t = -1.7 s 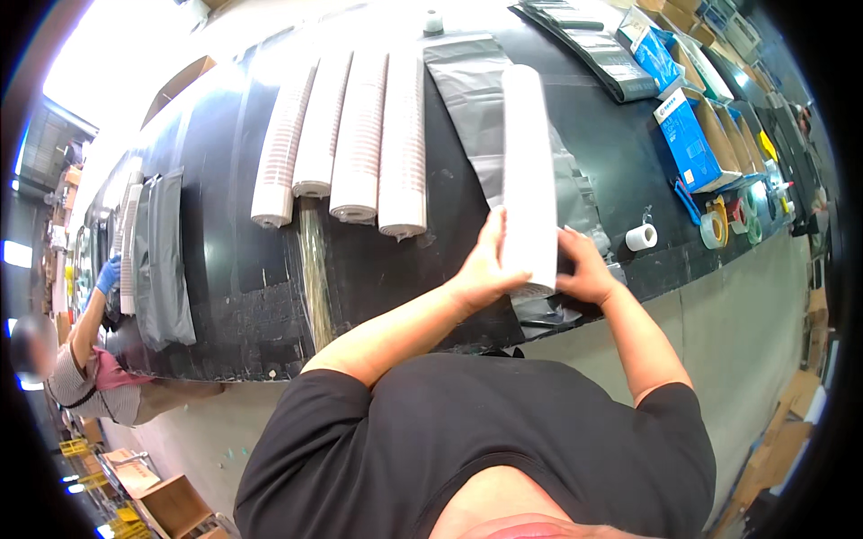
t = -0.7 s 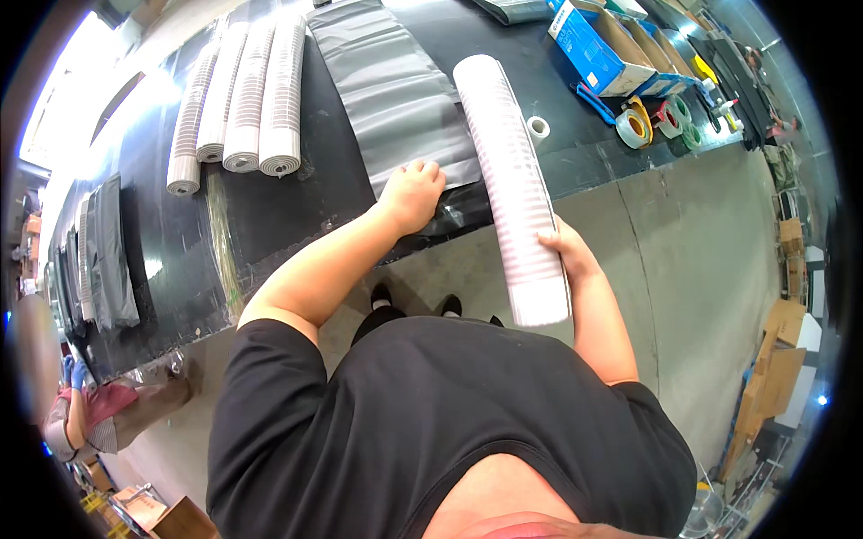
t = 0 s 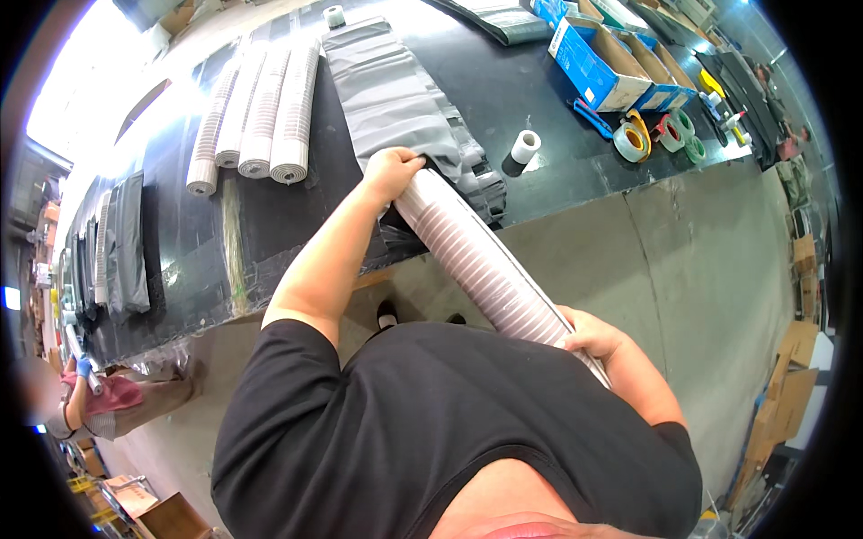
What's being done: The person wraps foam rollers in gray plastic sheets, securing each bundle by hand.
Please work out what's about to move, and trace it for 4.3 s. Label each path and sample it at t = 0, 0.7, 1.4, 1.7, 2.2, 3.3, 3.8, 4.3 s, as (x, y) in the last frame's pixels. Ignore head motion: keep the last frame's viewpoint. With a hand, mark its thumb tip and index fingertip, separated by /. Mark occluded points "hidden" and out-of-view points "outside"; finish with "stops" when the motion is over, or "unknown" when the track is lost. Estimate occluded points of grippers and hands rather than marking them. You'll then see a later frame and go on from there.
white striped foam roll: (492, 269) (482, 238) (390, 217) hidden hidden hidden hidden hidden
gray plastic bag: (387, 101) (384, 104) (374, 97) (381, 161) (386, 153) (391, 167) (379, 149) (368, 122)
left hand: (422, 165)/(419, 164) (408, 199)/(401, 186) (361, 187)/(358, 189) (376, 303)/(388, 297) (370, 306)/(375, 292) (353, 240)/(352, 233) (376, 220)/(388, 201) (349, 187)/(359, 211)
right hand: (558, 349)/(533, 311) (518, 247)/(483, 255) (413, 148)/(419, 145) (454, 306)/(445, 299) (484, 311)/(489, 301) (448, 206)/(441, 218) (467, 169)/(448, 178) (426, 208)/(427, 140)

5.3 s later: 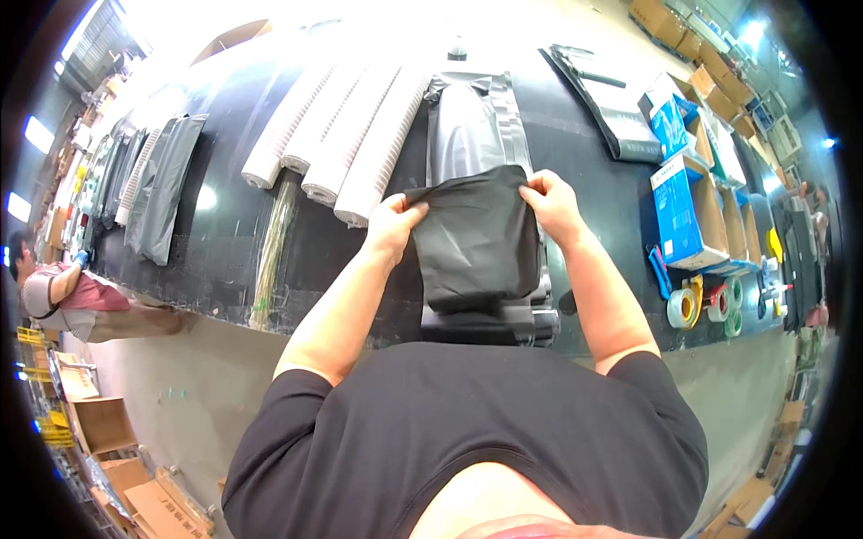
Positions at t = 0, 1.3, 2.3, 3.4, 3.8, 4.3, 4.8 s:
gray plastic bag: (471, 195) (477, 185) (470, 191) (407, 181) (362, 168) stops
white striped foam roll: (383, 141) (383, 141) (383, 141) (326, 182) (273, 168) (505, 198) (592, 288)
gray plastic bag: hidden hidden hidden (479, 164) (479, 164) (479, 164) (487, 211)
left hand: (428, 207)/(426, 199) (448, 215)/(432, 189) (448, 220)/(429, 189) (304, 268)/(297, 224) (281, 267)/(275, 219) (472, 241)/(487, 201) (497, 317)/(513, 290)
right hand: (521, 191)/(525, 190) (476, 193)/(480, 185) (473, 205)/(497, 184) (413, 180)/(420, 187) (369, 171)/(397, 174) (638, 405)/(632, 400) (589, 323)/(582, 300)

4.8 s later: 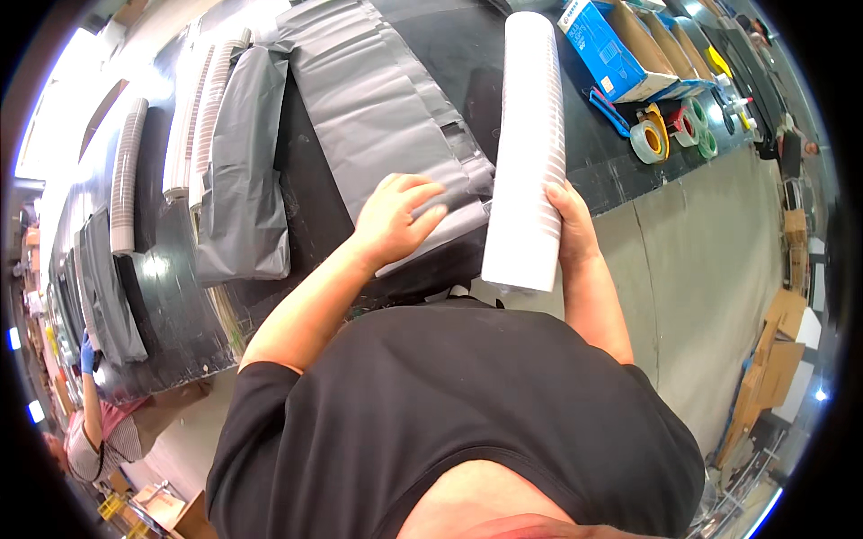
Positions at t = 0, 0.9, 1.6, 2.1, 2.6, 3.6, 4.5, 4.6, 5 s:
white striped foam roll: (530, 151) (529, 251) (540, 271) (549, 283) (531, 266) (446, 266) hidden hidden hidden
gray plastic bag: (371, 128) (367, 78) (366, 89) (388, 102) (377, 104) (390, 138) (411, 137) stops
left hand: (443, 229)/(446, 192) (411, 212)/(407, 195) (389, 183)/(393, 172) (416, 191)/(419, 182) (401, 212)/(367, 192) (421, 301)/(420, 284) (398, 212)/(403, 217) (408, 193)/(412, 203) (405, 197)/(407, 189)
right hand: (544, 191)/(527, 168) (582, 337)/(566, 270) (594, 342)/(570, 279) (619, 345)/(581, 301) (619, 328)/(561, 296) (491, 245)/(491, 239) (481, 198)/(480, 200) (453, 192)/(459, 196) (447, 184)/(454, 177)

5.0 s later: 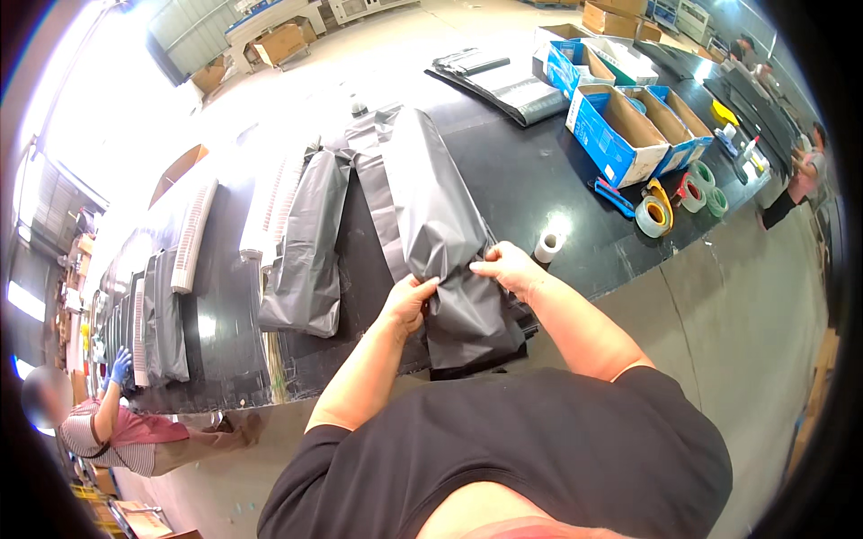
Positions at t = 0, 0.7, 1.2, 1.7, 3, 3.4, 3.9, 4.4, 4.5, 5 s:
gray plastic bag: (442, 236) (424, 235) (429, 255) (417, 282) (414, 295) (425, 308) (433, 328) (436, 322) stops
left hand: (438, 280)/(441, 275) (432, 288)/(430, 298) (444, 339)/(440, 338) (447, 392)/(444, 387) (441, 421)/(436, 417) (431, 425)/(432, 417) (434, 438)/(441, 428) (435, 435)/(437, 428) (435, 435)/(438, 429) (427, 432)/(430, 423)
right hand: (470, 269)/(479, 266) (500, 319)/(499, 328) (525, 309)/(528, 302) (490, 375)/(480, 366) (439, 419)/(441, 415) (448, 416)/(442, 406) (431, 431)/(427, 422) (436, 430)/(440, 425) (435, 431)/(439, 424) (444, 431)/(448, 427)

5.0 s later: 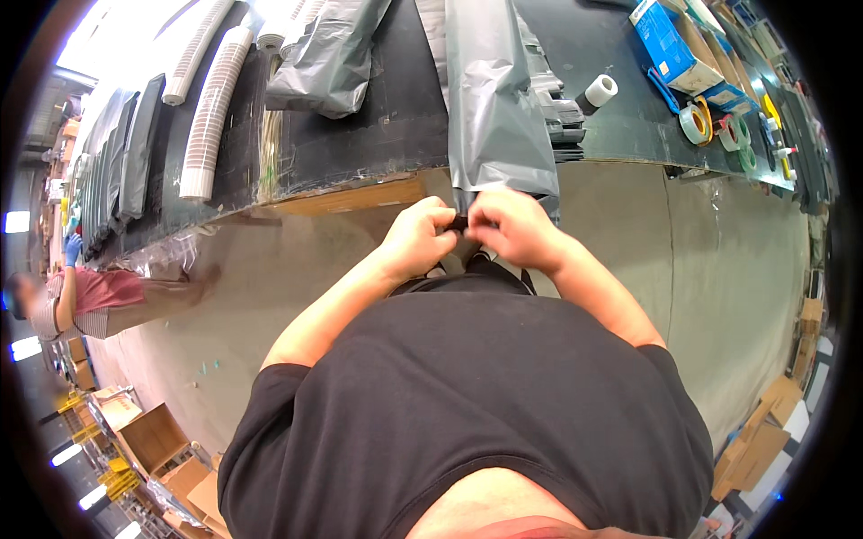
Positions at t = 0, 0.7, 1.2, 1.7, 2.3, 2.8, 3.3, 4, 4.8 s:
gray plastic bag: (328, 51) (328, 51) (328, 51) (328, 51) (328, 51) (328, 51) (333, 25) outside outside
gray plastic bag: (496, 94) (490, 82) (483, 23) (455, 12) (470, 10) outside (411, 35) (380, 33) (323, 30)
white striped foam roll: (278, 23) (278, 23) (278, 23) (278, 23) (278, 23) (278, 23) (278, 23) (239, 9) outside
left hand: (450, 236)/(455, 227) (444, 110)/(486, 100) (445, 100)/(458, 89) (412, 28)/(415, 40) (448, 32)/(440, 19) (451, 17)/(436, 9) (347, 77)/(326, 74) (249, 55)/(256, 54) outside
right hand: (475, 234)/(482, 228) (564, 191)/(560, 150) (545, 90)/(532, 93) (492, 18)/(497, 35) (477, 20)/(491, 0) (448, 5)/outside (393, 47)/(429, 29) (364, 46)/(399, 22) outside/(461, 1)

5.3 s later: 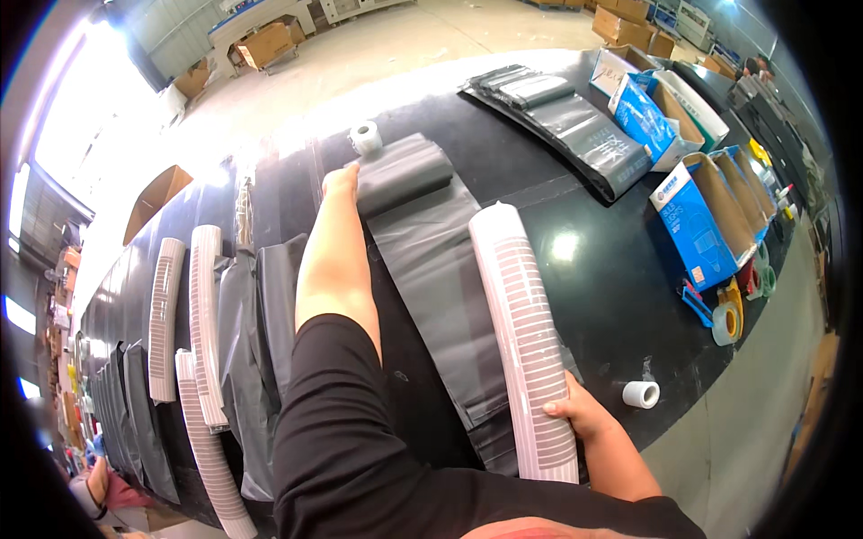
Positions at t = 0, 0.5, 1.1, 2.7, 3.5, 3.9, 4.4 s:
white striped foam roll: (526, 344) (623, 344) (596, 365) (644, 487) (604, 520) (614, 512) (659, 481)
gray plastic bag: (425, 243) (468, 261) (490, 265) (518, 356) (522, 347) (526, 350) (543, 378)
left hand: (366, 163)/(348, 176) (401, 322)/(409, 318) (465, 236)/(451, 213) (550, 483)/(548, 467) (536, 459)/(536, 455) (534, 468)/(531, 458) (547, 464)/(548, 456)
right hand: (549, 407)/(537, 370) (620, 420)/(606, 373) (611, 431)/(589, 388) outside/(652, 490) outside/(630, 522) outside/(638, 519) outside/(662, 503)

